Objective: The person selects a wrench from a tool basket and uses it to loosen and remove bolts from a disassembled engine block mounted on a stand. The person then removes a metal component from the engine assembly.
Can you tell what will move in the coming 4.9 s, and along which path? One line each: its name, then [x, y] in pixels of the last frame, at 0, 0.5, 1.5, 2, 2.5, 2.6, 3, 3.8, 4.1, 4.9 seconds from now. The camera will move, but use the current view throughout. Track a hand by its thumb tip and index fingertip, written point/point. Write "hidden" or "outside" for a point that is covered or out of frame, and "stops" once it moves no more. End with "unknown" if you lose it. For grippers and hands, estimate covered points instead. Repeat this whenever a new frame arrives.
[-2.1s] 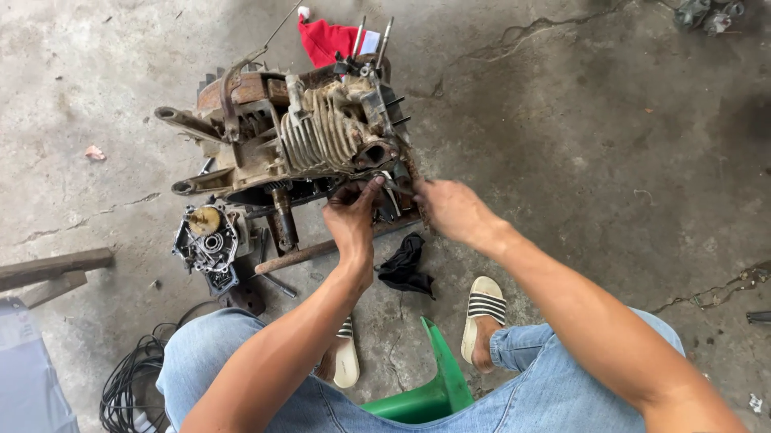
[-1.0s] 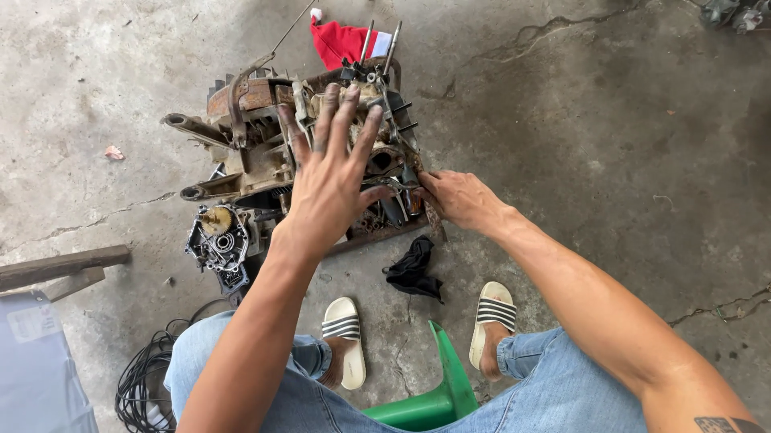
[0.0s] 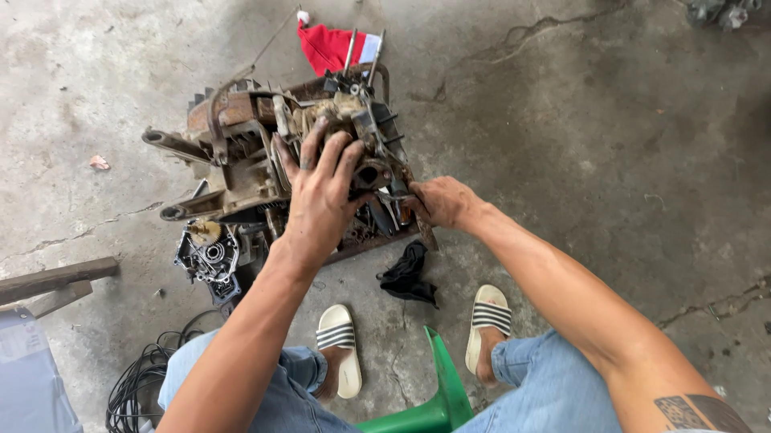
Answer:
offset metal ring wrench: [407, 197] [409, 199] [409, 175] [338, 178] [277, 224] [284, 223] [403, 200] [449, 169] [373, 207] [435, 170]
left hand: [366, 197]/[362, 146] [367, 196]/[364, 144] [358, 187]/[357, 129] [305, 171]/[320, 148] [251, 247]/[257, 233] [255, 255]/[257, 240] [316, 219]/[298, 176] [360, 195]/[372, 136] [360, 194]/[371, 135] [377, 205]/[386, 155]
right hand: [407, 199]/[422, 197] [411, 204]/[423, 200] [442, 159]/[457, 160] [332, 184]/[333, 170] [284, 235]/[281, 215] [310, 226]/[299, 214] [383, 200]/[387, 203] [453, 157]/[436, 165] [365, 205]/[358, 198] [433, 158]/[419, 171]

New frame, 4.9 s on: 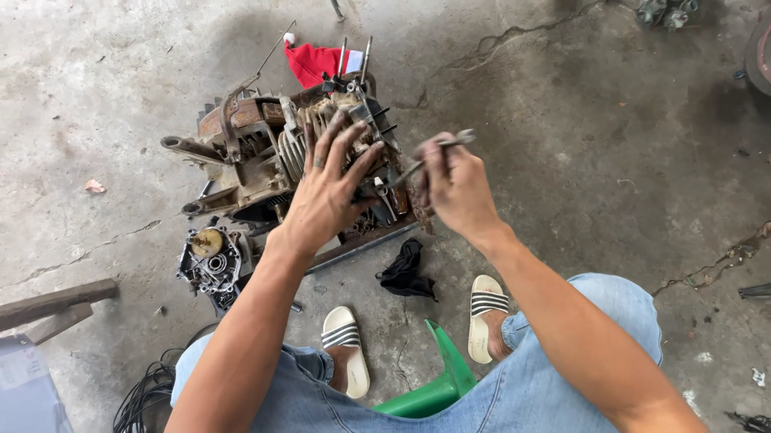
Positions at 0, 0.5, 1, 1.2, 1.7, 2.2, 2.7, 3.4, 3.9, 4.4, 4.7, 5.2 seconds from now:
offset metal ring wrench: [429, 156] [432, 173] [433, 177] [427, 156] [377, 174] [434, 166] [429, 171] [355, 198] [432, 156] [430, 170] [422, 154] [387, 186]
left hand: [377, 196]/[383, 148] [368, 198]/[362, 134] [365, 192]/[361, 135] [368, 187]/[360, 133] [359, 192]/[367, 132] [373, 197]/[365, 134] [371, 189]/[365, 136] [350, 193]/[359, 133] [360, 204]/[362, 131] [368, 190]/[360, 133] [370, 188]/[363, 130] [352, 194]/[361, 130]
right hand: [426, 145]/[414, 159] [451, 161]/[436, 166] [450, 166]/[434, 170] [425, 145]/[411, 160] [371, 176]/[364, 172] [453, 151]/[431, 160] [450, 153]/[430, 161] [356, 196]/[356, 179] [424, 153]/[414, 161] [428, 159]/[419, 171] [394, 163]/[398, 166] [372, 184]/[371, 182]

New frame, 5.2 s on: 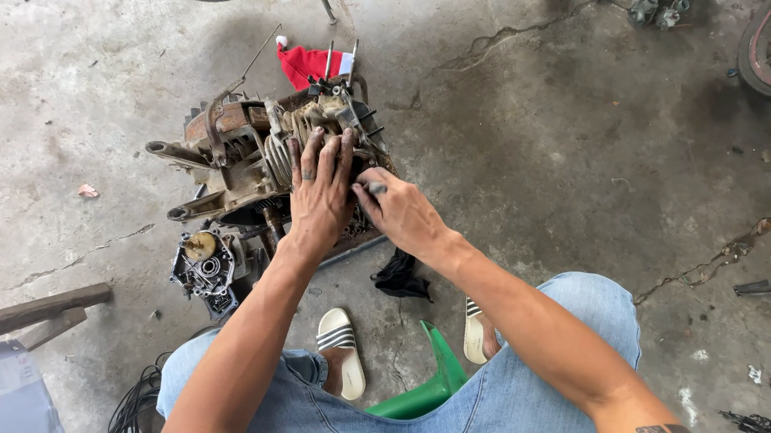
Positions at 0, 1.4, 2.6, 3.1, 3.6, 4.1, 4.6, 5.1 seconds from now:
offset metal ring wrench: [376, 189] [414, 183] [427, 162] [422, 171] [350, 215] [432, 163] [422, 175] [370, 217]
left hand: [343, 196]/[349, 133] [362, 195]/[345, 135] [363, 201]/[348, 134] [362, 195]/[350, 133] [343, 185]/[348, 127] [364, 194]/[347, 126] [366, 187]/[347, 128] [365, 194]/[346, 128]
right hand: [360, 187]/[360, 185] [407, 177]/[393, 186] [409, 168]/[404, 178] [408, 169]/[399, 177] [351, 211]/[347, 199] [423, 165]/[414, 169] [412, 170]/[403, 176] [349, 214]/[352, 208]

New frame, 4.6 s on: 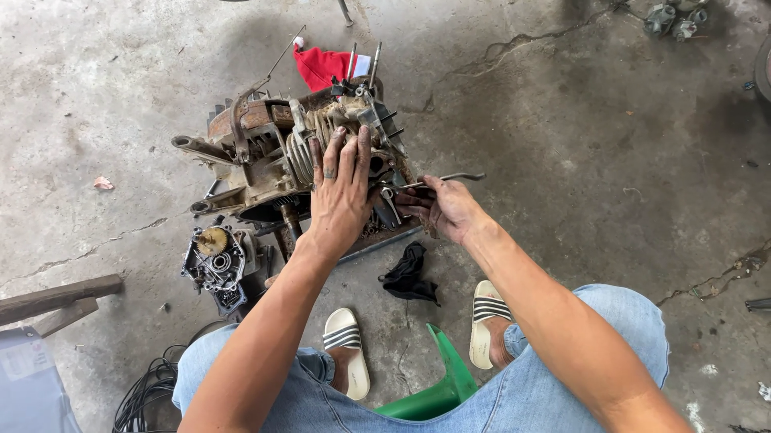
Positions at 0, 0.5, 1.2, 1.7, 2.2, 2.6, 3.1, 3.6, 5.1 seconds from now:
offset metal ring wrench: [436, 180] [386, 222] [436, 181] [437, 169] [422, 190] [438, 170] [428, 160] [433, 164] [435, 180]
right hand: [426, 176]/[416, 180] [364, 218]/[368, 211] [425, 175]/[414, 181] [419, 170]/[421, 188] [398, 192]/[400, 196] [424, 169]/[414, 175] [406, 163]/[406, 172] [414, 173]/[412, 177] [428, 174]/[415, 182]

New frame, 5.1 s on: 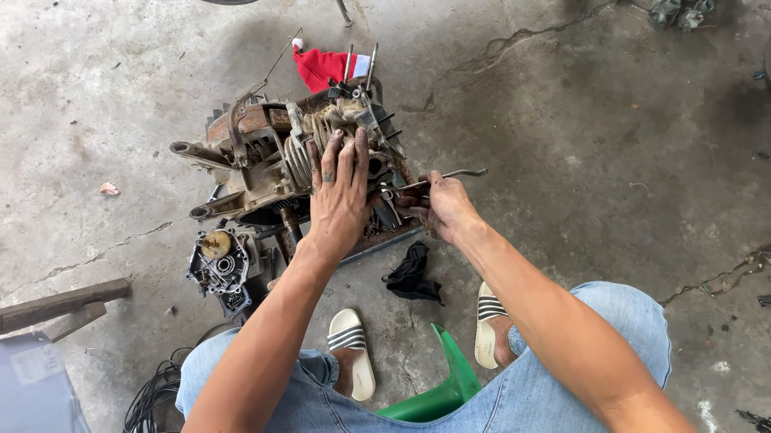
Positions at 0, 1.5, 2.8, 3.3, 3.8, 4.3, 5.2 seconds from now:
offset metal ring wrench: [437, 178] [442, 171] [428, 165] [448, 160] [436, 160] [445, 158] [413, 180]
left hand: [379, 199]/[360, 133] [381, 199]/[366, 132] [366, 196]/[364, 129] [373, 200]/[364, 130] [358, 196]/[366, 128] [378, 198]/[367, 129] [343, 198]/[367, 127]
right hand: [430, 172]/[417, 179] [431, 167]/[422, 173] [407, 167]/[404, 177] [424, 168]/[412, 180] [424, 159]/[416, 171] [433, 162]/[418, 176] [380, 181]/[384, 186]

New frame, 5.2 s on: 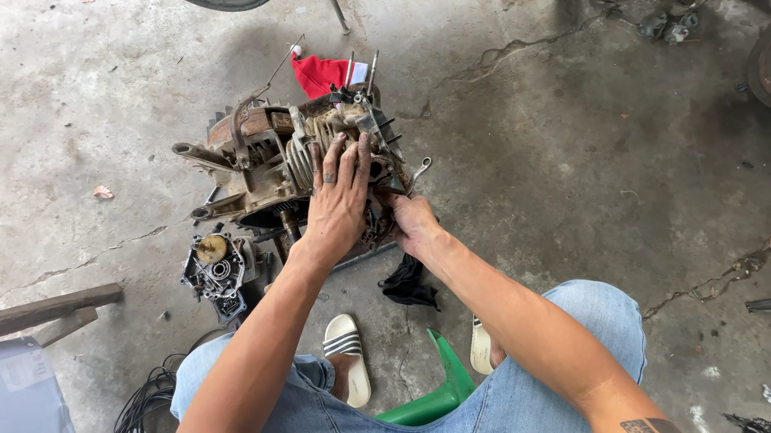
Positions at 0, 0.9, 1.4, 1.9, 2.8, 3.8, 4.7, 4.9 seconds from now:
offset metal ring wrench: [410, 188] [407, 188] [408, 187] [405, 188] [400, 230] stops
left hand: [340, 205]/[365, 135] [340, 206]/[366, 137] [340, 202]/[367, 136] [350, 203]/[366, 137] [340, 204]/[374, 143] stops

